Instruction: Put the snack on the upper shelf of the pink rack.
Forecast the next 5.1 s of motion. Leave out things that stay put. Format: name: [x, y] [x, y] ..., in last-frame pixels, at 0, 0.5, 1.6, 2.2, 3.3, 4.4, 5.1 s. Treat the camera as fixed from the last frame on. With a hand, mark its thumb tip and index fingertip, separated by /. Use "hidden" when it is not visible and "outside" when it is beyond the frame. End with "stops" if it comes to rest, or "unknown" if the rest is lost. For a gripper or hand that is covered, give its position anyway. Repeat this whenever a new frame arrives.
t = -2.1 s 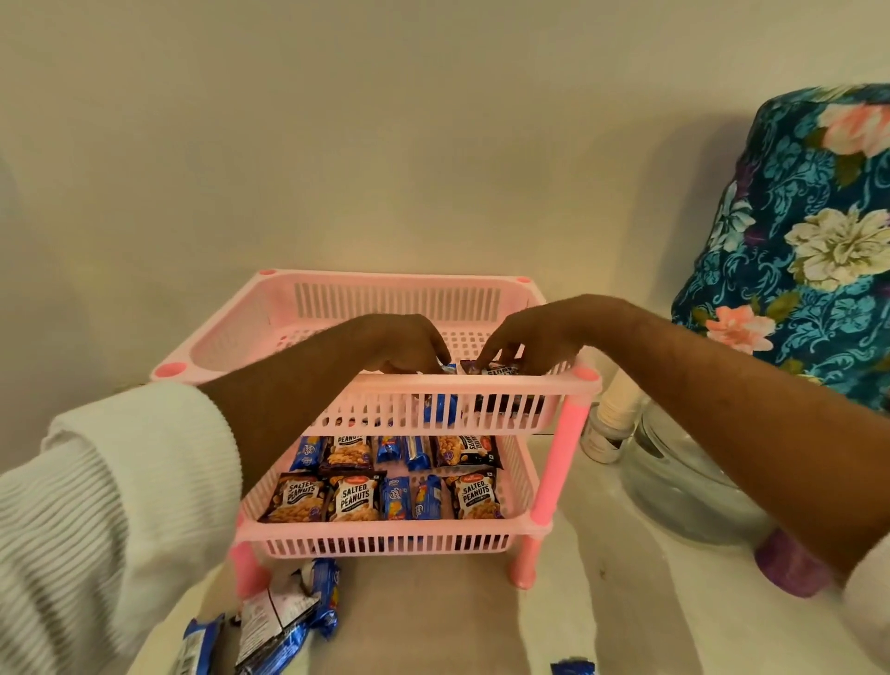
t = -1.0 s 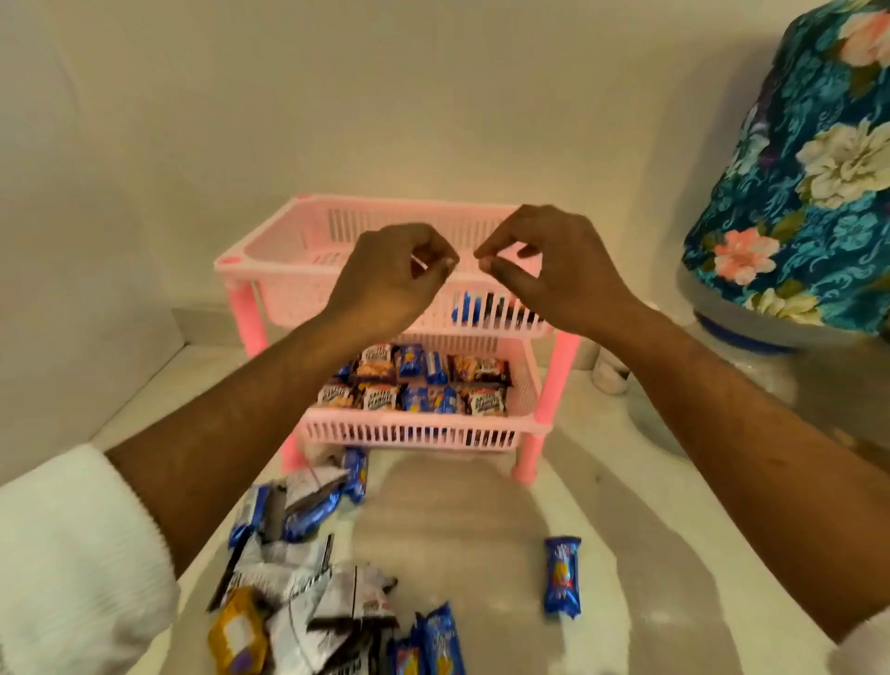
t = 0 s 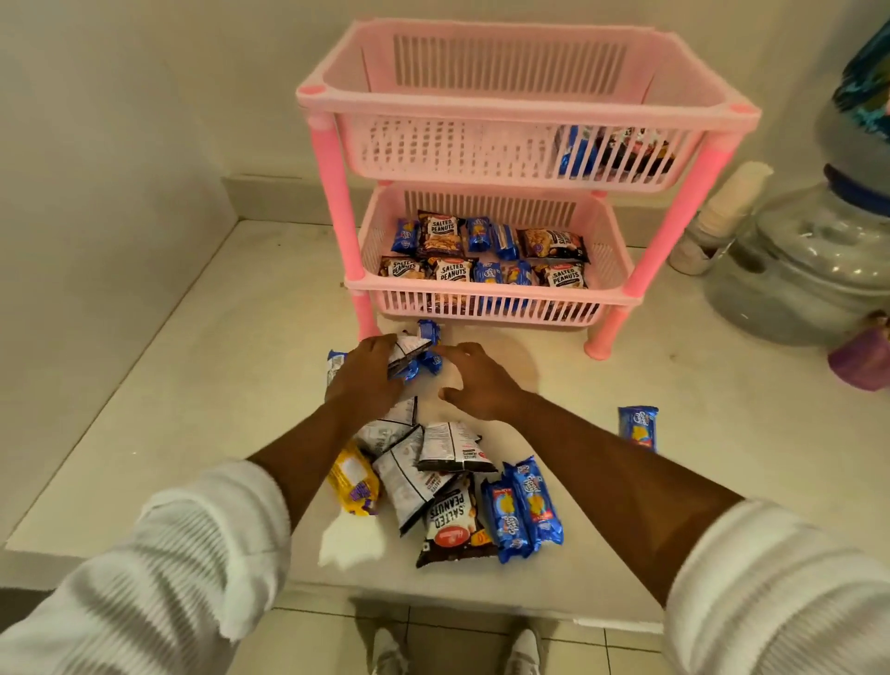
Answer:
salted peanuts packet: [406, 348] [386, 339] [436, 263] outside [463, 134] [465, 146] [465, 146]
blue biscuit pack: [428, 341] [434, 344] [517, 299] [672, 0] [523, 141] [528, 151] [528, 151]
left hand: [402, 379]/[392, 340] [382, 354]/[387, 336] [441, 279]/[404, 242] outside [462, 120]/[450, 108] [418, 12]/[448, 23] [362, 347]/[380, 342]
right hand: [439, 395]/[436, 348] [432, 375]/[432, 348] [507, 307]/[533, 274] outside [509, 120]/[532, 103] [505, 63]/[535, 50] [423, 354]/[425, 349]

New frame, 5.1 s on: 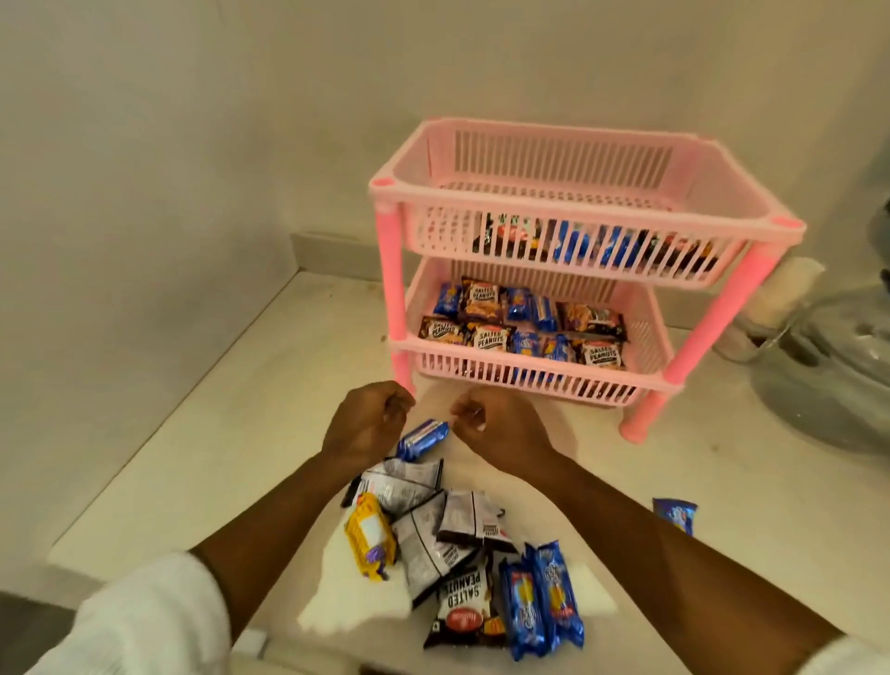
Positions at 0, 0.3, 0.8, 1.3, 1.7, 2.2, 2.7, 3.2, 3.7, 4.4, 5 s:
blue biscuit pack: [423, 438] [423, 438] [418, 427] [369, 402] [339, 408] [381, 393] [445, 318] [450, 224] [384, 30] [422, 66] [443, 100]
salted peanuts packet: [398, 484] [398, 484] [398, 484] [386, 479] [392, 460] [452, 379] [506, 302] [529, 250] [484, 119] [453, 199] [459, 208]
left hand: [396, 408]/[413, 405] [418, 451]/[418, 423] [417, 440]/[416, 430] [374, 412]/[375, 390] [343, 413]/[345, 395] [384, 376]/[403, 383] [485, 285]/[490, 280] [517, 249]/[492, 204] outside/[407, 10] [445, 68]/[435, 61] [443, 124]/[461, 114]
right hand: [453, 423]/[456, 417] [420, 481]/[447, 468] [417, 479]/[444, 476] [381, 471]/[419, 466] [408, 444]/[423, 448] [482, 361]/[497, 369] [504, 338]/[508, 336] [564, 205]/[567, 204] [480, 98]/[499, 97] [455, 200]/[481, 179] [448, 91]/[453, 113]

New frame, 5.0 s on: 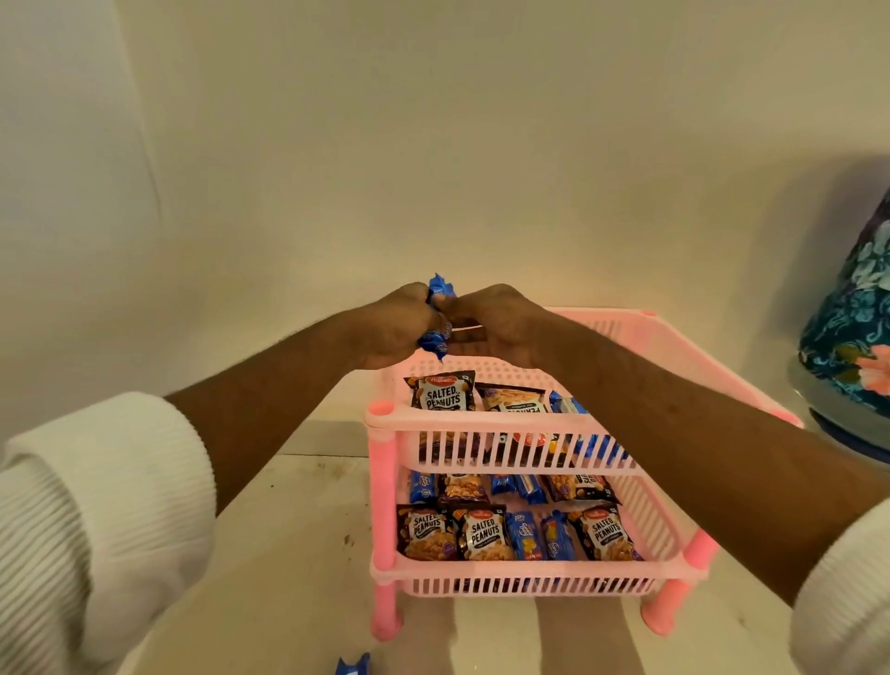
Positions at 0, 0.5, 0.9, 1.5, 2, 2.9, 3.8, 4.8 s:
blue biscuit pack: [438, 316] [429, 353] [425, 365] stops
blue biscuit pack: [353, 667] [353, 667] [353, 667] [353, 667] [353, 667] outside [471, 545] [464, 358]
yellow biscuit pack: outside outside outside outside outside outside [548, 589] [530, 340]
left hand: [433, 332]/[445, 316] [391, 348]/[389, 324] [385, 348]/[390, 326] [382, 343]/[391, 333] [342, 606]/[341, 595] outside [547, 618]/[478, 513] [483, 338]/[460, 316]
right hand: [436, 302]/[436, 315] [409, 341]/[437, 337] [405, 356]/[430, 342] [440, 315]/[464, 333] [465, 636]/[466, 633] outside [548, 567]/[534, 542] [507, 329]/[528, 332]

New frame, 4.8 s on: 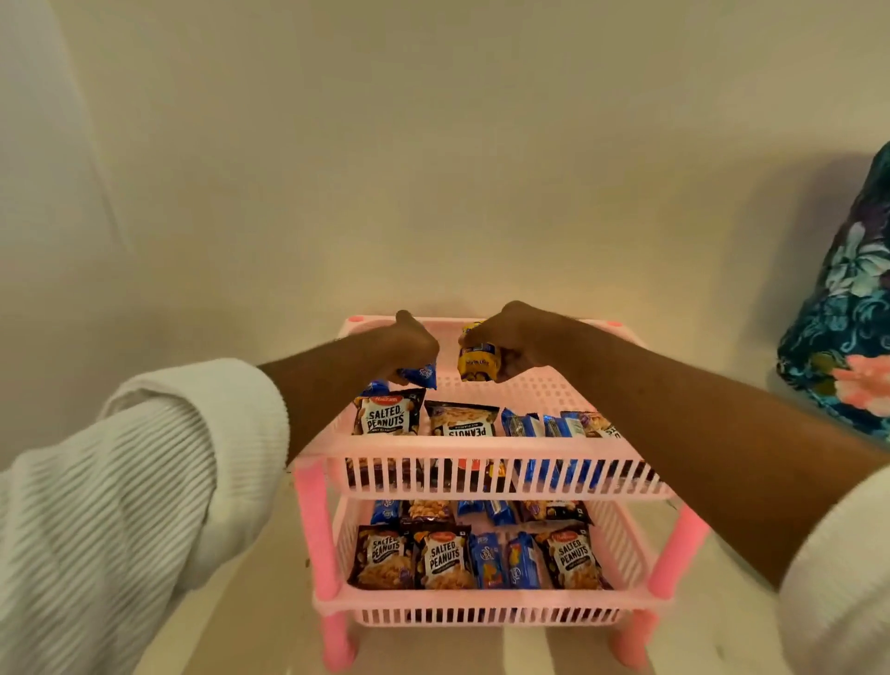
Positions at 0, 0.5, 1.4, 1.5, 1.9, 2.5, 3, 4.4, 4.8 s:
blue biscuit pack: [419, 373] [425, 393] [424, 384] stops
yellow biscuit pack: [478, 355] [467, 380] stops
left hand: [433, 353]/[413, 330] [434, 370]/[424, 366] [447, 368]/[458, 374] [454, 412]/[466, 418] outside outside outside outside outside
right hand: [456, 344]/[481, 346] [443, 364]/[470, 371] [535, 335]/[537, 356] [537, 354]/[532, 366] [505, 656]/[502, 657] outside outside outside outside

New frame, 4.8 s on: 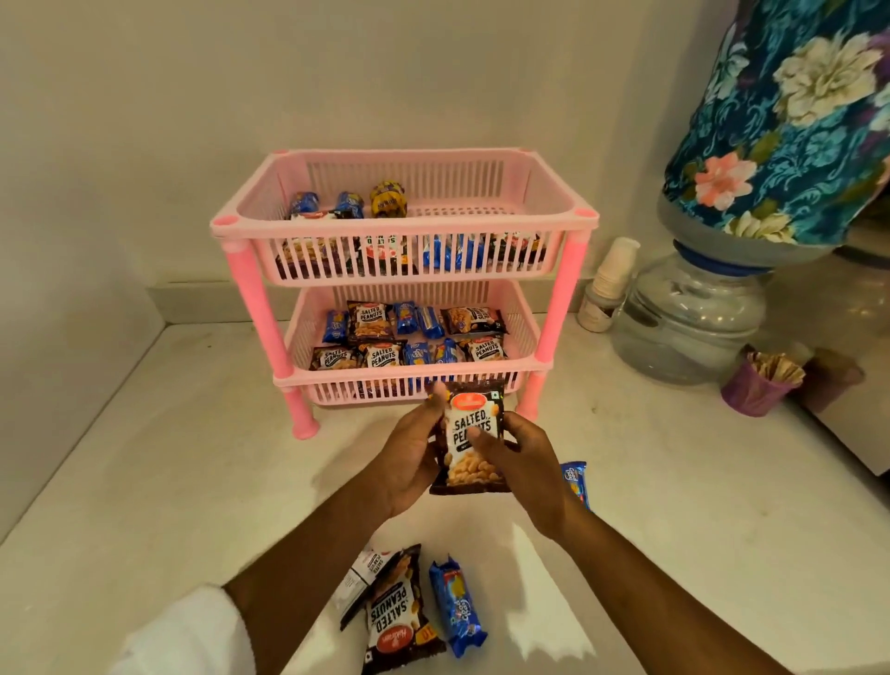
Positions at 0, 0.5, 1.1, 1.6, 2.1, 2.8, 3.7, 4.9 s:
salted peanuts packet: [471, 438] [525, 353] [548, 108] [481, 162] [479, 200] [476, 192] [480, 198] [498, 207]
blue biscuit pack: hidden [480, 358] [461, 140] [439, 164] [440, 200] [431, 202] [423, 206] [439, 206]
left hand: [448, 388]/[473, 399] [479, 359]/[484, 324] [485, 160]/[444, 103] [458, 195]/[437, 161] [434, 196]/[438, 180] [441, 214]/[430, 193] [433, 199]/[435, 178] [474, 452]/[478, 449]
right hand: [468, 425]/[466, 415] [532, 348]/[528, 333] [510, 111]/[534, 83] [485, 175]/[484, 160] [484, 222]/[463, 171] [478, 199]/[460, 170] [509, 206]/[470, 202] [545, 397]/[536, 390]

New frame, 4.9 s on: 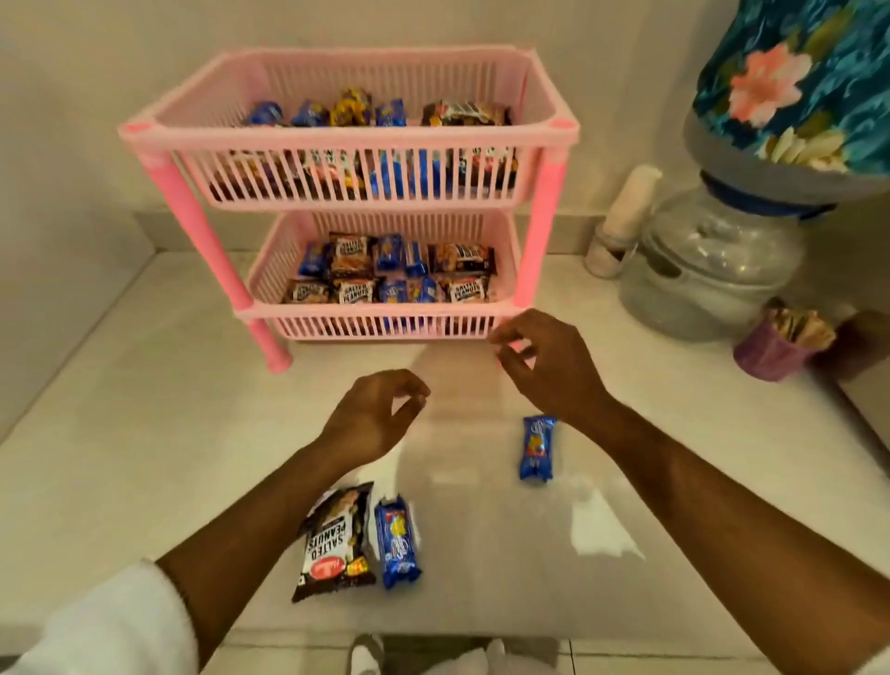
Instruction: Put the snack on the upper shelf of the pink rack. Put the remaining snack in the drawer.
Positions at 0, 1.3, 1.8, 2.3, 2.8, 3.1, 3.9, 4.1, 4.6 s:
white drawer: hidden [643, 642] [643, 642] [643, 642] [690, 643] [695, 650] outside outside outside
left hand: [421, 399]/[428, 396] [493, 506]/[470, 450] [543, 553]/[503, 493] [564, 584]/[517, 524] [568, 593]/[519, 522] [569, 595]/[519, 521] [570, 594]/[520, 523] [567, 595]/[519, 525] [565, 614]/[526, 540]
right hand: [502, 346]/[494, 338] [557, 479]/[563, 446] [672, 604]/[663, 567] [702, 633]/[812, 645] [699, 631]/[721, 633] [698, 631]/[719, 643] outside outside outside

